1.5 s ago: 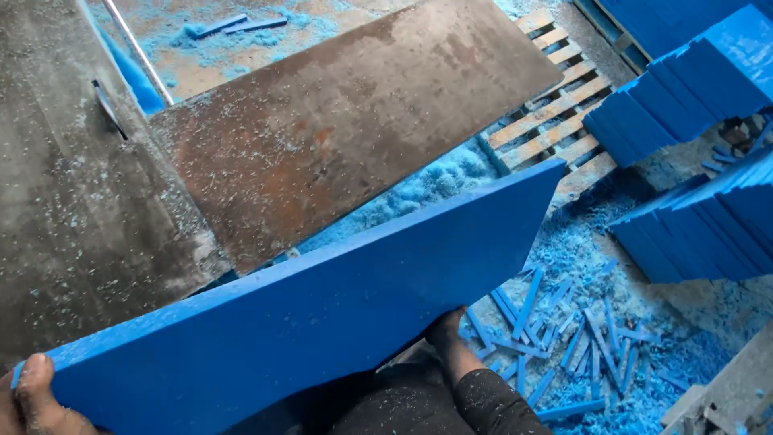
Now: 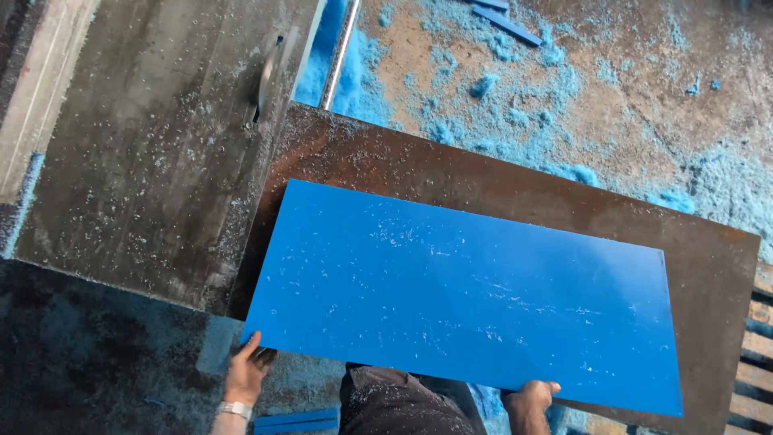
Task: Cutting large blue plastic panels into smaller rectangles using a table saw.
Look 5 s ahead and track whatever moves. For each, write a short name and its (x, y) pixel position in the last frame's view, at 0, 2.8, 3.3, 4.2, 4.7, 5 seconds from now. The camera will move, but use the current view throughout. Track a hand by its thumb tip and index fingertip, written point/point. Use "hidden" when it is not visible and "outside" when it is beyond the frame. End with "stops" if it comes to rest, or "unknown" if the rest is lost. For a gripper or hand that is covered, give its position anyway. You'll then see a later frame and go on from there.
large blue plastic panel: (471, 294) (485, 179) (485, 179) (485, 179) (475, 172) (473, 178)
rusty metal sliding saw table: (501, 272) (501, 272) (501, 272) (501, 272) (505, 220) (501, 219)
left hand: (260, 331)/(266, 332) (766, 167)/(760, 174) (703, 57)/(695, 67) (574, 79)/(560, 82) (564, 117)/(534, 121) (565, 115)/(536, 121)

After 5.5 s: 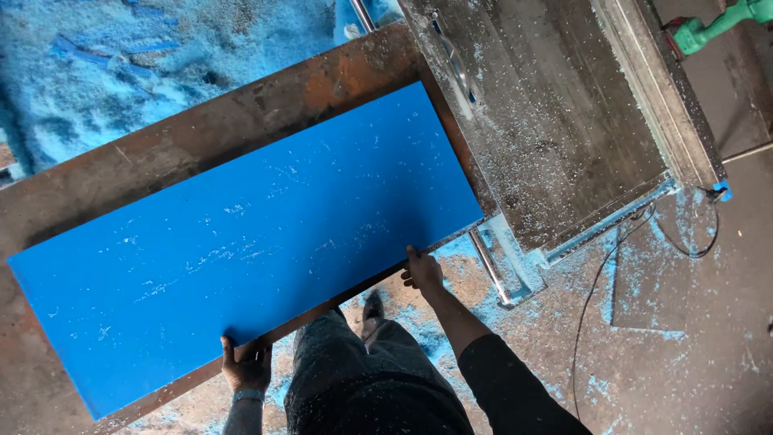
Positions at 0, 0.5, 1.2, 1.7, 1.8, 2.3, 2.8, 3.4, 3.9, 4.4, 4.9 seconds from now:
large blue plastic panel: (256, 245) (275, 245) (339, 298) (346, 315) (353, 307) (378, 279) (425, 217) (464, 187) (451, 185) (481, 170) (476, 173)
rusty metal sliding saw table: (211, 242) (219, 253) (275, 288) stops
left hand: (218, 339)/(249, 329) (231, 342)/(262, 343) (131, 398)/(99, 418) (127, 404)/outside (132, 402)/(95, 434) (204, 339)/(190, 361) (283, 278)/(271, 297) (350, 260)/(318, 268) (567, 216)/(546, 177) (617, 184)/(598, 134) (613, 184)/(594, 136)
right hand: (408, 244)/(404, 264) (410, 246)/(402, 269) (465, 306)/(453, 326) (466, 322)/(459, 338) (472, 319)/(465, 335) (513, 272)/(510, 292) (566, 204)/(563, 224) (574, 193)/(573, 209) (625, 98)/(622, 115) (596, 24)/(572, 41) (646, 149)/(631, 166)

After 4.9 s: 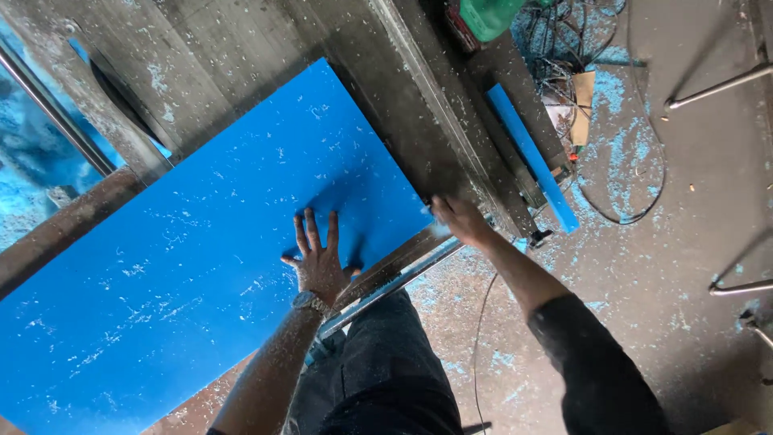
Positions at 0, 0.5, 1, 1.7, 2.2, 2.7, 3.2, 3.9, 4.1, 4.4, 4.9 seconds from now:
large blue plastic panel: (199, 263) (194, 276) (194, 276) (176, 301) (193, 271) (201, 253) (203, 253) (211, 246) (228, 244) (232, 234) (198, 250)
rusty metal sliding saw table: (73, 344) (73, 344) (73, 344) (73, 344) (73, 344) (73, 344) (73, 344) (73, 344) (50, 396) (54, 391) (41, 378)
left hand: (364, 272)/(334, 213) (296, 349)/(287, 317) outside outside (10, 347)/(6, 357) (27, 335)/(25, 342) (29, 337)/(20, 347) (193, 378)/(135, 348) (195, 365)/(136, 342) stops
right hand: (437, 203)/(433, 217) (342, 304)/(333, 310) (150, 415)/(167, 396) (347, 269)/(343, 277) (367, 248)/(360, 261) (380, 236)/(368, 248) (380, 233)/(372, 245) (353, 271)/(352, 222) (355, 262)/(352, 219) (354, 251)/(351, 208) (347, 257)/(341, 217)

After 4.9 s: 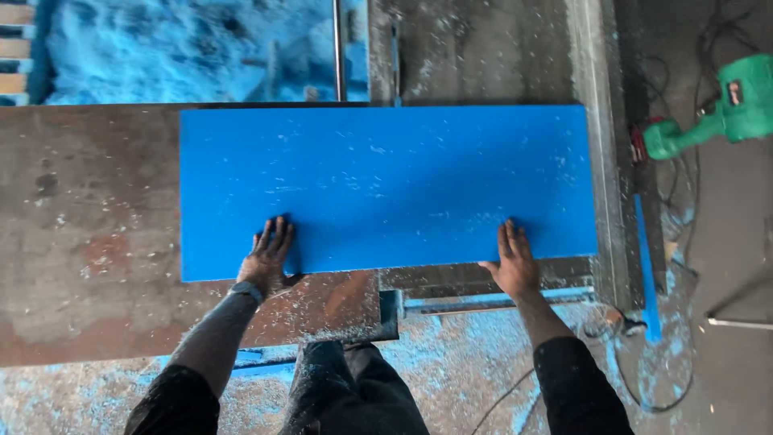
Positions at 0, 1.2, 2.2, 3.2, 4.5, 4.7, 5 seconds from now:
rusty metal sliding saw table: (127, 230) (158, 224) (192, 212) (165, 221) (186, 209) (200, 200) (213, 198)

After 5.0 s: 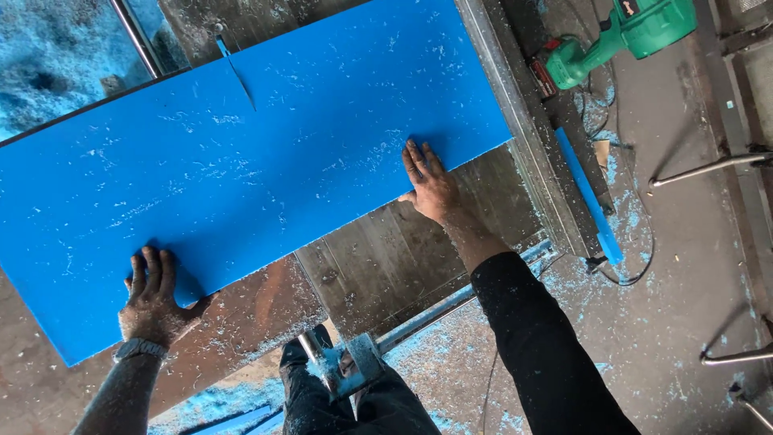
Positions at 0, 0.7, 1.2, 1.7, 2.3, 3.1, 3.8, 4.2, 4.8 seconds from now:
large blue plastic panel: (248, 169) (250, 165) (268, 156) (265, 154) (264, 157) (265, 151) (132, 156) (99, 103) (85, 92)
smaller blue plastic rectangle: hidden hidden hidden hidden hidden hidden (369, 19) outside outside
rusty metal sliding saw table: (66, 260) (34, 288) (12, 312) (32, 299) (59, 287) (96, 272) (93, 254) (78, 253) (78, 253)
left hand: (214, 296)/(163, 253) (215, 299)/(163, 255) (215, 296)/(164, 253) (215, 295)/(164, 251) (215, 296)/(163, 249) (215, 289)/(159, 240) (196, 238)/(141, 190) (180, 188)/(121, 139) (170, 181)/(115, 133)
right hand: (400, 200)/(406, 150) (401, 201)/(405, 149) (401, 199)/(406, 150) (400, 197)/(406, 147) (400, 197)/(405, 146) (398, 190)/(404, 139) (403, 102)/(398, 55) (462, 171)/(480, 151) (324, 368)/(334, 356)

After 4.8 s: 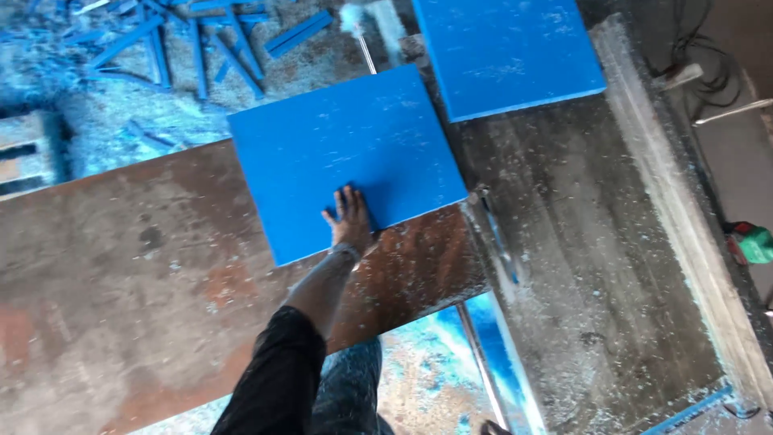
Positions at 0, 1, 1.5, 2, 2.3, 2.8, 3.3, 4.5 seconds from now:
large blue plastic panel: (347, 163) (325, 170) (255, 218) (347, 207) (468, 320) (552, 420) (625, 366) (610, 330)
left hand: (383, 231)/(356, 192) (214, 114)/(203, 128) unknown
right hand: (471, 413)/(477, 403) (334, 258)/(326, 270) (312, 258)/(321, 282) (385, 316)/(397, 336) outside outside (589, 428)/(571, 408) (352, 206)/(356, 212)

